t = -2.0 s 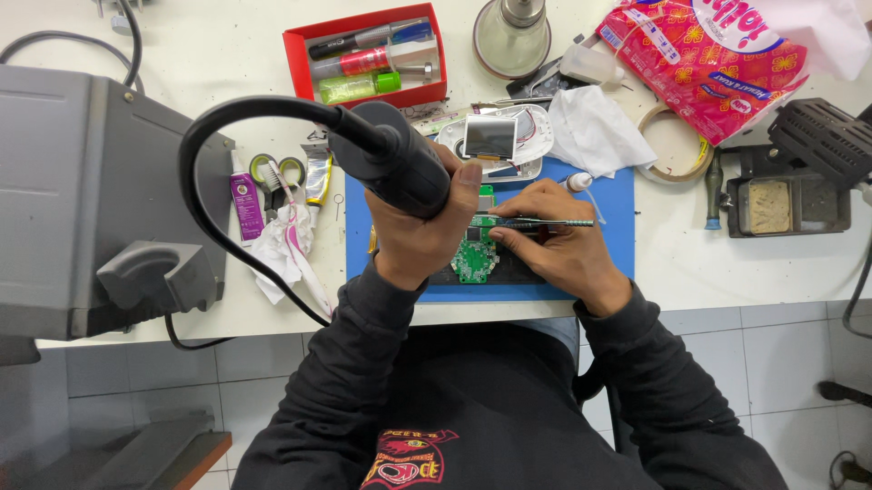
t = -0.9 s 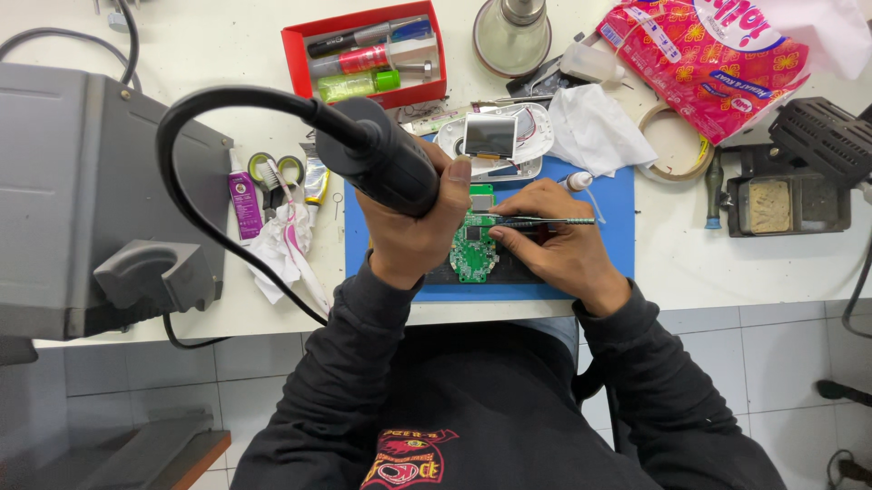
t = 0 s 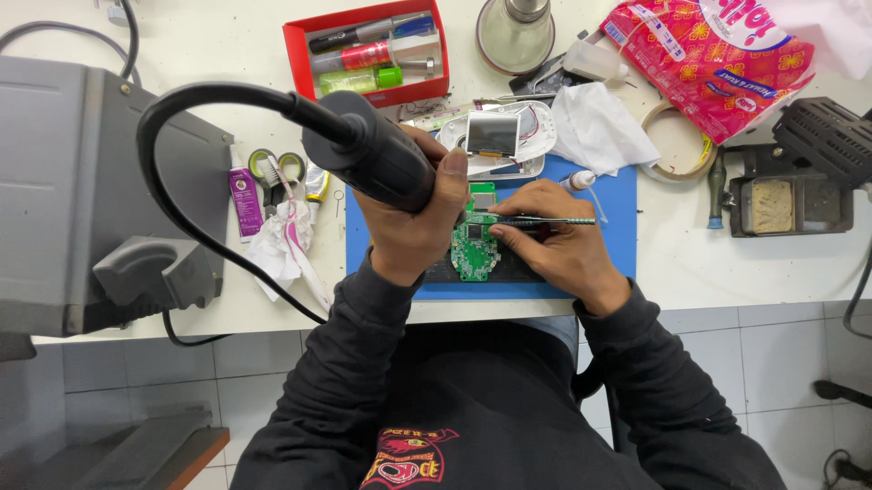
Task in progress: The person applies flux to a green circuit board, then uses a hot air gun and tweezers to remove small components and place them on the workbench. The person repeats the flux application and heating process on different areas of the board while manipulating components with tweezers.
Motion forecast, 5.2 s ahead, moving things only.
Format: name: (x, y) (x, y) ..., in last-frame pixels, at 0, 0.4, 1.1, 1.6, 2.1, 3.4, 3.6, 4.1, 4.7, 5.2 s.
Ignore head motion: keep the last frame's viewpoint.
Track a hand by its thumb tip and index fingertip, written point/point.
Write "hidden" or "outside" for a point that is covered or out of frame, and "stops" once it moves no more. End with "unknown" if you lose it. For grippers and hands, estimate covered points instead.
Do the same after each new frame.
black hot air gun: (380, 158) (382, 156) (381, 156) (380, 158) (379, 156) (397, 163) stops

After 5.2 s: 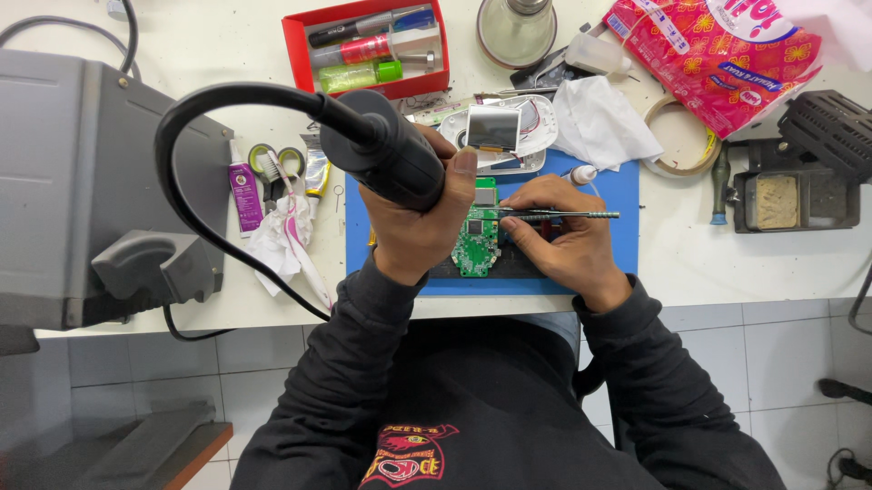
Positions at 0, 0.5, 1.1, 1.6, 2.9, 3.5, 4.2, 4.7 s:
black hot air gun: (392, 158) (396, 157) (397, 157) (390, 157) (387, 157) (365, 163) (314, 192) (281, 199)
green patterned metal tweezers: (550, 214) (552, 215) (547, 215) (538, 218) (535, 216) (540, 213) (526, 209) (496, 197)
left hand: (461, 148)/(451, 145) (465, 147)/(457, 145) (465, 148)/(454, 145) (460, 146)/(452, 142) (458, 147)/(448, 142) (439, 149)/(429, 150) (389, 167)/(380, 167) (356, 165)/(346, 170)
right hand: (501, 217)/(511, 206) (504, 219)/(512, 205) (499, 218)/(507, 205) (491, 220)/(497, 211) (490, 221)/(496, 211) (493, 220)/(501, 208) (479, 212)/(487, 202) (459, 200)/(462, 193)

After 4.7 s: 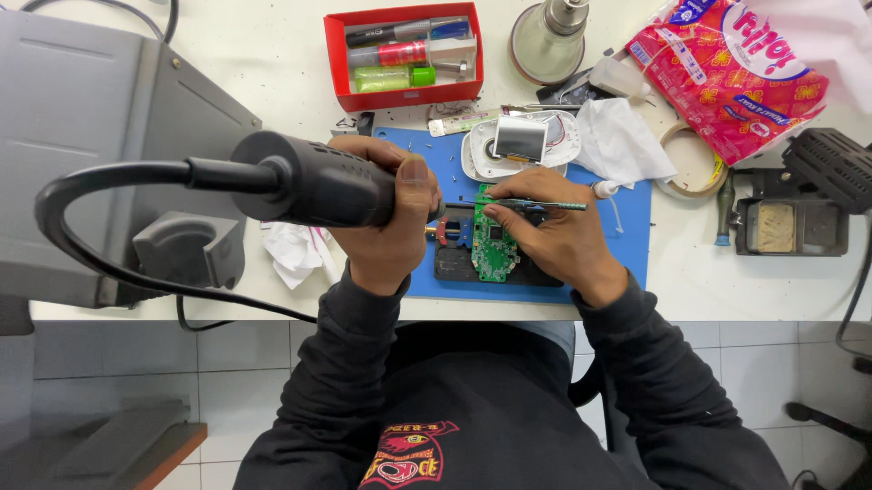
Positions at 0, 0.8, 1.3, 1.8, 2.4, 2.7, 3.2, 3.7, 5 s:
black hot air gun: (337, 188) (329, 184) (338, 185) (399, 180) (453, 172) (444, 175) (442, 172) (439, 173) (423, 169)
green patterned metal tweezers: (526, 204) (493, 192) (499, 190) (564, 230) (564, 236) (567, 235) (566, 235) (562, 237) (569, 233)
left hand: (413, 160)/(400, 165) (406, 155)/(391, 159) (414, 158)/(401, 163) (473, 165)/(451, 167) (520, 176)/(498, 178) (513, 168)/(492, 178) (511, 168)/(487, 182) (509, 167)/(491, 168) (496, 153)/(481, 154)
right hand: (489, 204)/(493, 198) (465, 194)/(466, 186) (472, 193)/(471, 177) (520, 231)/(527, 214) (511, 239)/(520, 224) (515, 236)/(527, 223) (516, 232)/(526, 221) (512, 236)/(521, 223) (520, 231)/(530, 220)

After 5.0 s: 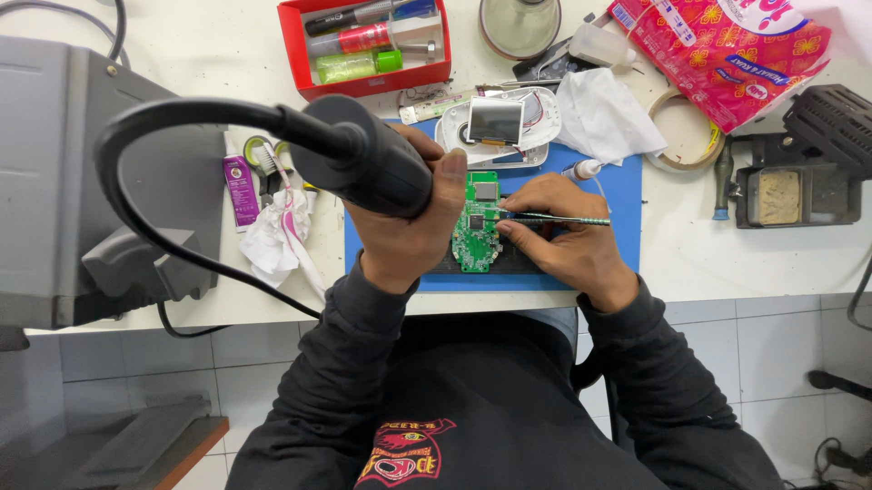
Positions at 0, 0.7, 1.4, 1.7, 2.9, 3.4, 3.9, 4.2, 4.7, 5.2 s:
black hot air gun: (373, 165) (402, 168) (383, 164) (392, 167) (381, 165) (382, 164) (417, 165) stops
left hand: (449, 142)/(435, 144) (476, 156)/(454, 162) (461, 153)/(441, 156) (465, 157)/(446, 154) (455, 151)/(439, 146) (457, 151)/(437, 153) (490, 168)/(464, 166) stops

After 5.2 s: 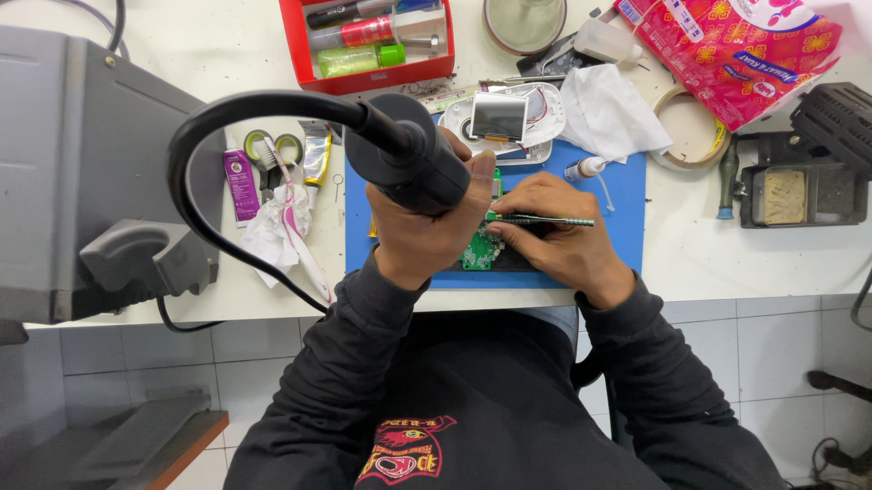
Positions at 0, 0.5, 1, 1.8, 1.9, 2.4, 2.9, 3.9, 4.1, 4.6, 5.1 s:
black hot air gun: (416, 162) (417, 160) (410, 161) (379, 162) (371, 169) (352, 176) (318, 187) (278, 211) stops
green patterned metal tweezers: (541, 219) (541, 219) (541, 219) (540, 217) (540, 217) (540, 218) (538, 217) (484, 187) (470, 184) stops
left hand: (491, 162)/(465, 167) (487, 162)/(466, 163) (486, 159)/(460, 167) (457, 146)/(440, 148) (451, 153)/(434, 154) (432, 157)/(415, 158) (402, 166)/(388, 165) (368, 179)/(349, 180) (363, 176)/(344, 177) stops
right hand: (487, 223)/(494, 212) (487, 221)/(493, 210) (488, 221)/(492, 211) (489, 219)/(495, 210) (489, 219)/(496, 210) (490, 219)/(495, 209) (488, 219)/(495, 209) (441, 189)/(444, 182) (435, 186)/(435, 179) stops

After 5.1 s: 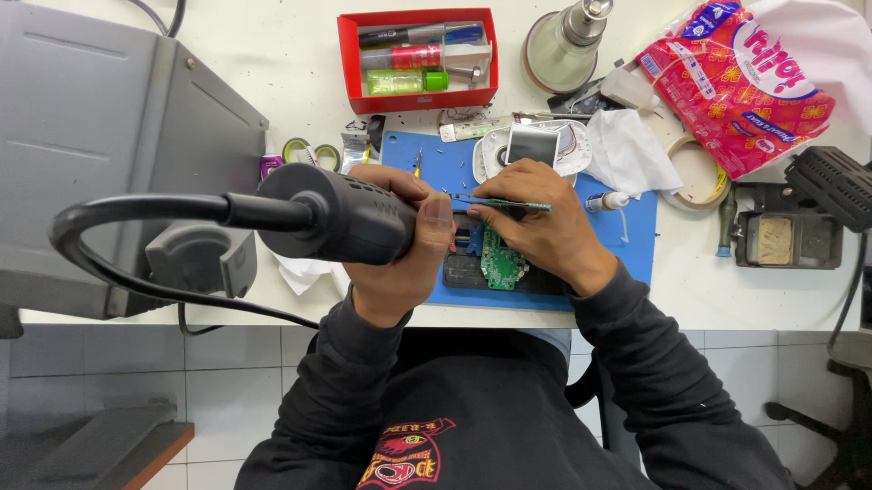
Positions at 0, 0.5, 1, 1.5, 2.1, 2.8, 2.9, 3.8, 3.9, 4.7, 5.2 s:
black hot air gun: (354, 220) (353, 221) (355, 222) (369, 226) (398, 233) (421, 215) (410, 214) (392, 257) (360, 265) (347, 286) (345, 290)
green patterned metal tweezers: (503, 203) (502, 202) (503, 203) (529, 208) (593, 252) (599, 259) (593, 261) (613, 278) (644, 283) (646, 276) (651, 277)
left hand: (436, 194)/(414, 192) (432, 192)/(410, 191) (435, 195)/(415, 194) (453, 199)/(434, 196) (487, 207)/(463, 203) (519, 193)/(493, 189) (508, 193)/(484, 193) (471, 221)/(459, 216) (417, 233)/(411, 221) (379, 272)/(392, 246) (378, 279)/(388, 251)
right hand: (470, 206)/(475, 197) (470, 204)/(474, 198) (471, 204)/(476, 196) (490, 206)/(495, 201) (538, 244)/(546, 239) (550, 248)/(555, 242) (545, 252)/(552, 245) (573, 276)/(579, 263) (607, 278)/(604, 262) (614, 272)/(622, 249) (621, 269)/(620, 252)

